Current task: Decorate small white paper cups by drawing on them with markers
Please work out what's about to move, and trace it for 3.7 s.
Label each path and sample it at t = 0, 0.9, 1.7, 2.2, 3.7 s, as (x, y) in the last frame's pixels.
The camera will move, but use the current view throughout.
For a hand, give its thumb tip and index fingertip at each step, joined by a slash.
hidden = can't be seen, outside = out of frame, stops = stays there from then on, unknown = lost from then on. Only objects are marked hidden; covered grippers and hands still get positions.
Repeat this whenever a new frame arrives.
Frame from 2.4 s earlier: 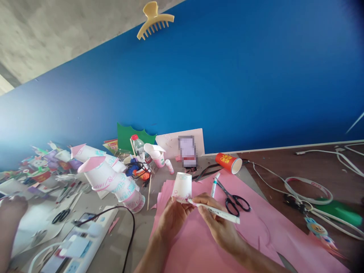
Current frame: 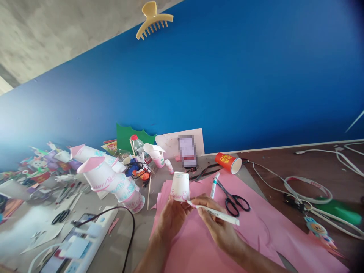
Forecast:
small white paper cup: (180, 186) (180, 186) (181, 186) (190, 193) (195, 193)
white marker with pink tip: (214, 212) (215, 208) (224, 204) (212, 196) (240, 214)
left hand: (176, 192)/(184, 186) (174, 194)/(184, 190) (171, 192)/(185, 188) (178, 196)/(196, 195) (200, 211)/(198, 190)
right hand: (199, 205)/(191, 206) (200, 201)/(192, 202) (211, 190)/(206, 182) (201, 192)/(198, 179) (232, 208)/(218, 198)

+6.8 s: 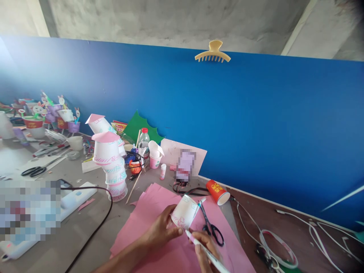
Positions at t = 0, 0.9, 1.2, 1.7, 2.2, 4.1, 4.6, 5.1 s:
white marker with pink tip: (207, 253) (216, 252) (215, 254) (220, 249) (211, 252) hidden hidden (206, 255)
right hand: (198, 242)/(191, 239) (204, 237)/(197, 234) (203, 240)/(195, 238) (211, 233)/(203, 227) (203, 240)/(198, 225) unknown

